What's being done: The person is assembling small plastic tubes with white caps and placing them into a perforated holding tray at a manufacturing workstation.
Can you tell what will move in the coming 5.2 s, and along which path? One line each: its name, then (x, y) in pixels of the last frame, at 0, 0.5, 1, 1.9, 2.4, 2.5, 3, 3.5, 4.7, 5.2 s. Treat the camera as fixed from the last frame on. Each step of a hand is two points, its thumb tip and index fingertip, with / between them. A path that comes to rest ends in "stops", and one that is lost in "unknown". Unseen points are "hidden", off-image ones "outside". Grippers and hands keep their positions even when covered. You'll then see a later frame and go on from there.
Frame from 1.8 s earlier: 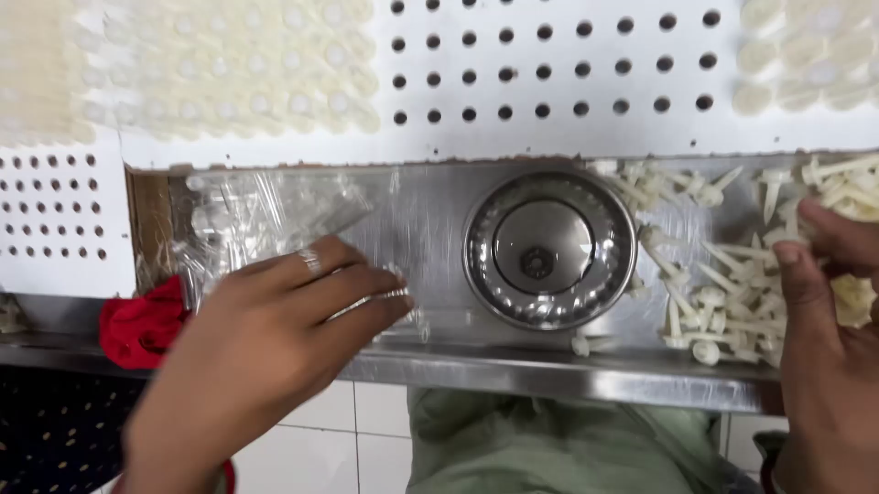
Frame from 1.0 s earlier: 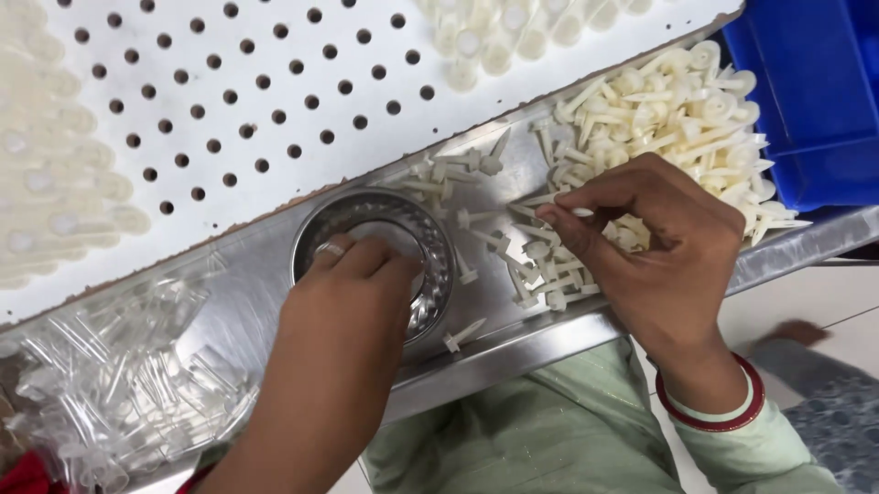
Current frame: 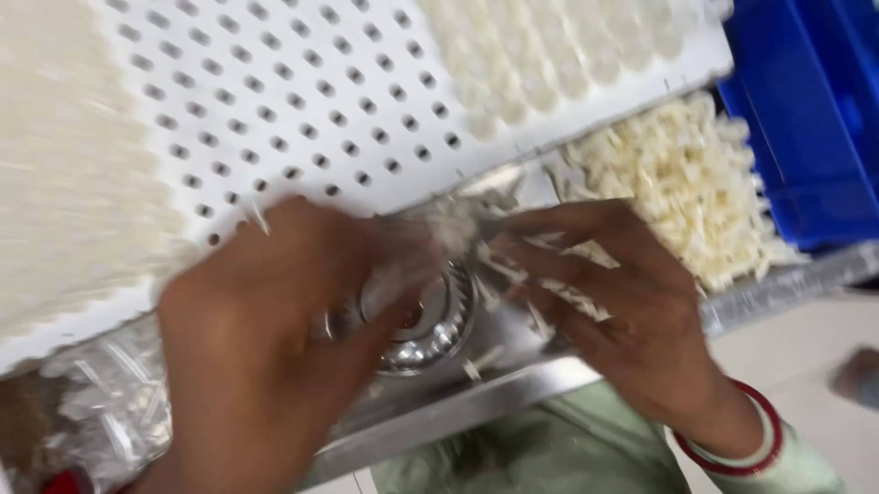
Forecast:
clear plastic tube: hidden hidden hidden hidden hidden hidden hidden (176, 390) (408, 320) (422, 421)
white pointed cap: hidden hidden hidden hidden hidden hidden (562, 217) (489, 271) (520, 289) (486, 439)
right hand: (517, 299)/(504, 270) (556, 281)/(543, 249) (585, 259)/(548, 223) (583, 262)/(562, 247) (583, 261)/(564, 242) (593, 248)/(572, 230) (569, 234)/(565, 202) (489, 279)/(484, 256) (518, 293)/(527, 276) (501, 435)/(514, 430)

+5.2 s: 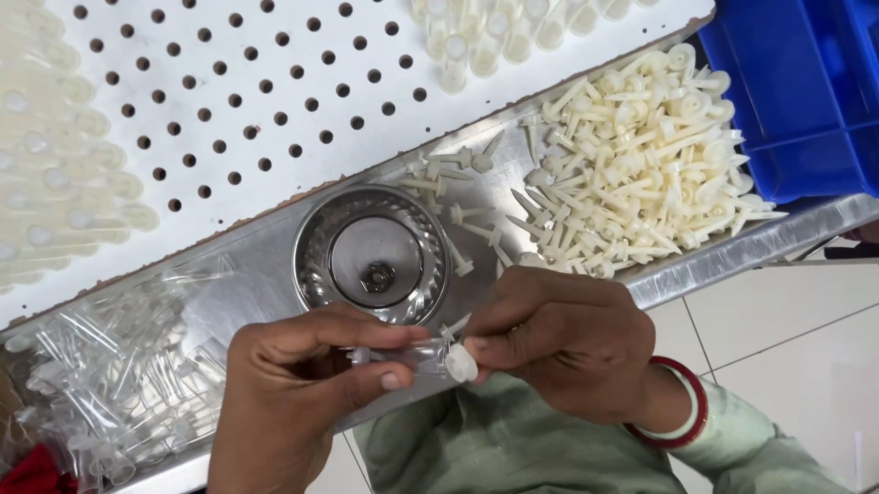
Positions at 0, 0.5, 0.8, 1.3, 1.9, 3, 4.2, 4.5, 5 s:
clear plastic tube: (401, 358) (395, 234) hidden hidden hidden hidden hidden hidden hidden
white pointed cap: (460, 361) (452, 217) hidden hidden hidden hidden hidden hidden hidden
clear plastic tube: hidden hidden hidden hidden (222, 325) (397, 320) hidden hidden hidden
white pointed cap: hidden hidden hidden hidden (542, 175) (512, 293) hidden hidden hidden
left hand: (394, 372)/(390, 335) (393, 234)/(375, 192) outside (76, 103)/outside (223, 337)/(214, 317) (408, 328)/(408, 295) outside outside (243, 342)/(214, 342)
right hand: (475, 358)/(486, 349) (506, 251)/(493, 219) (545, 232)/(538, 188) (548, 196)/(542, 161) (544, 179)/(541, 153) (540, 294)/(525, 262) (570, 260)/(569, 232) (599, 252)/(594, 224) (553, 181)/(544, 165)

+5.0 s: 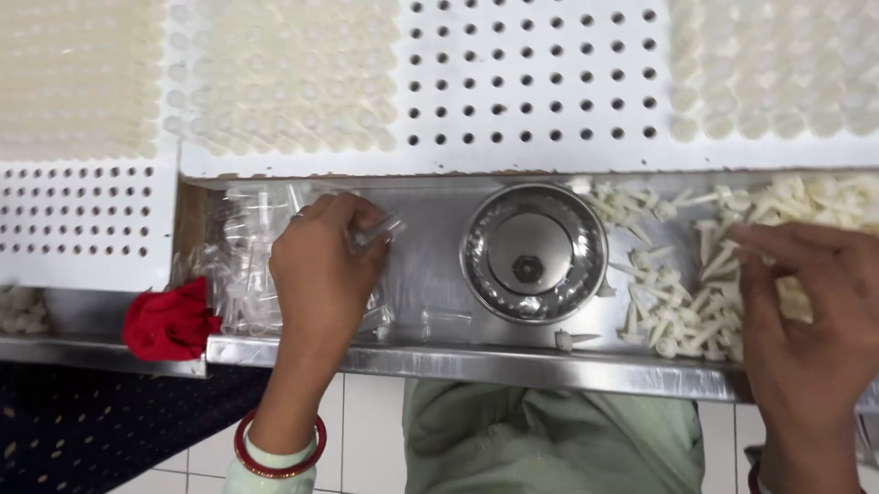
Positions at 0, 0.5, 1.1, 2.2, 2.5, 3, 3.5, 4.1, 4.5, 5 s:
clear plastic tube: (378, 232) (593, 259) (599, 330) hidden hidden hidden hidden hidden hidden hidden
white pointed cap: hidden (787, 257) (696, 358) hidden hidden hidden hidden hidden hidden hidden
clear plastic tube: hidden hidden hidden hidden hidden (427, 230) (624, 291) (589, 287) (616, 339) outside
white pointed cap: hidden hidden hidden hidden (793, 252) (795, 242) (856, 259) (770, 336) (694, 364) outside
left hand: (385, 240)/(367, 227) (576, 268)/(594, 255) (603, 340)/(607, 322) unknown
right hand: (746, 254)/(752, 235) (779, 269)/(818, 252) (715, 378)/(742, 364) (793, 302)/(767, 265) (781, 258)/(771, 245) (794, 253)/(798, 241) (856, 285)/(870, 266) (790, 345)/(813, 344) (720, 388)/(726, 367) (772, 324)/(791, 278)

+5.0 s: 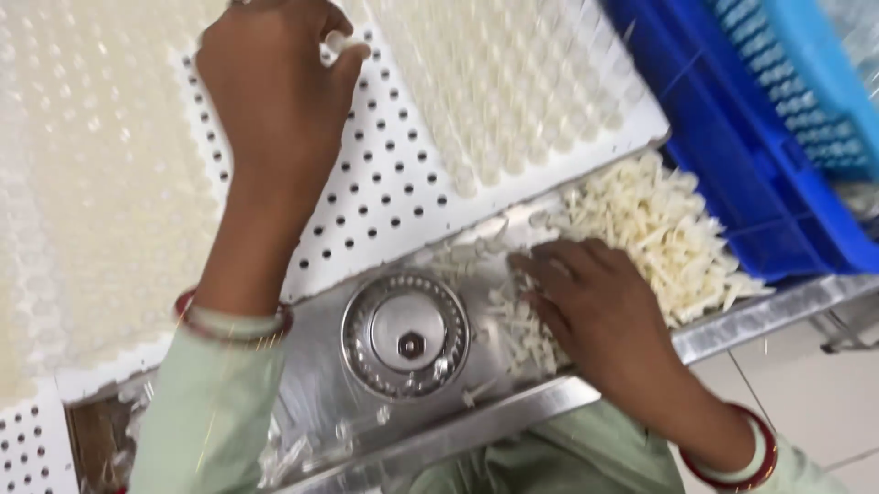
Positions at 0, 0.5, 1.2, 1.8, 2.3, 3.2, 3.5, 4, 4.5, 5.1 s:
clear plastic tube: hidden hidden (363, 345) (435, 367) (436, 360) hidden hidden hidden hidden hidden
white pointed cap: hidden (536, 243) (513, 255) (498, 353) (467, 353) hidden hidden hidden hidden hidden
clear plastic tube: hidden hidden hidden hidden hidden hidden (210, 400) (421, 306) (421, 333) (492, 292)
white pointed cap: hidden hidden hidden hidden hidden hidden (501, 254) (536, 262) (524, 329) (538, 277)
right hand: (529, 300)/(518, 260) (539, 258)/(541, 238) (522, 252)/(518, 242) (519, 353)/(511, 328) (496, 355)/(470, 335) (531, 303)/(517, 279) (511, 280)/(500, 264) (548, 267)/(544, 243) (556, 329)/(546, 312) (546, 302)/(540, 278)

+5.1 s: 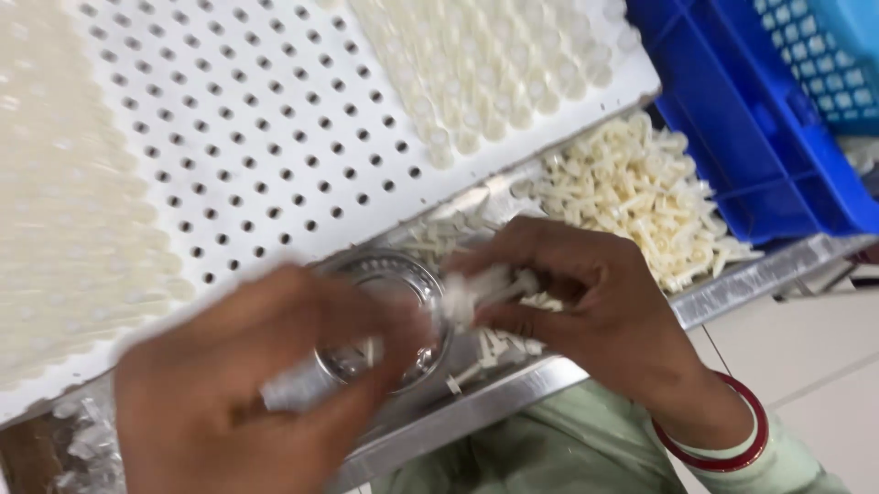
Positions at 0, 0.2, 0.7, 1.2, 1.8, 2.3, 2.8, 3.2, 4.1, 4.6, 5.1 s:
clear plastic tube: (405, 322) (274, 30) hidden hidden hidden hidden hidden hidden hidden hidden hidden
white pointed cap: (459, 298) (305, 27) hidden hidden hidden hidden hidden hidden hidden hidden hidden
clear plastic tube: hidden hidden hidden outside (375, 337) (373, 394) (413, 412) (402, 366) hidden hidden hidden
white pointed cap: (519, 285) (528, 250) (498, 240) (488, 247) (491, 264) (474, 364) (464, 409) (446, 345) hidden hidden hidden
left hand: (406, 333)/(407, 320) (303, 32)/(290, 4) (266, 104)/(240, 95) outside/(198, 483) (388, 347)/(387, 322) (387, 396)/(368, 378) (413, 412)/(396, 398) (423, 358)/(398, 346) unknown
right hand: (483, 313)/(473, 287) (519, 265)/(493, 229) (503, 259)/(508, 230) (507, 257)/(502, 238) (507, 264)/(509, 248) (492, 353)/(498, 333) (479, 405)/(487, 393) (483, 350)/(478, 340) (530, 228)/(527, 217) (542, 245)/(530, 218) (544, 235)/(540, 210)

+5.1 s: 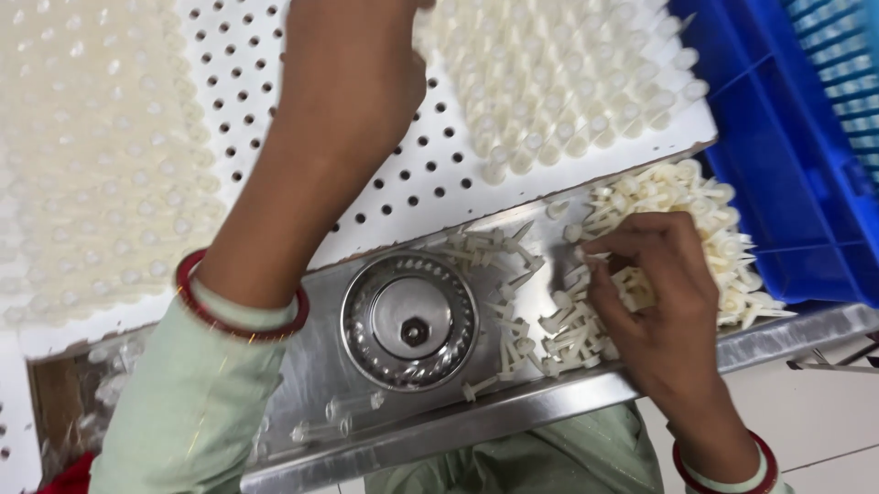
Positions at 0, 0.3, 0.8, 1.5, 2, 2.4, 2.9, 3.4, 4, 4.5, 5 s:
clear plastic tube: hidden hidden (247, 390) (416, 347) (464, 376) hidden hidden hidden hidden hidden hidden
white pointed cap: (582, 252) (558, 242) (571, 254) (527, 350) (499, 366) hidden hidden hidden hidden hidden hidden
clear plastic tube: hidden hidden hidden hidden hidden (379, 418) (353, 411) (331, 405) (440, 324) (446, 402) (478, 260)
white pointed cap: hidden hidden hidden hidden hidden hidden (553, 265) (554, 265) (564, 273) (503, 412) (507, 249)
left hand: (391, 44)/(401, 21) (211, 345)/(203, 326) (258, 409)/(243, 374) (426, 357)/(425, 332) (478, 392)/(477, 357) unknown
right hand: (587, 270)/(589, 245) (560, 261)/(558, 247) (585, 243)/(584, 235) (554, 361)/(556, 342) (530, 375)/(521, 360) (579, 270)/(581, 212) (556, 290)/(559, 266) (560, 272)/(549, 255) (559, 273)/(568, 260) (518, 404)/(527, 392) (584, 294)/(570, 260)

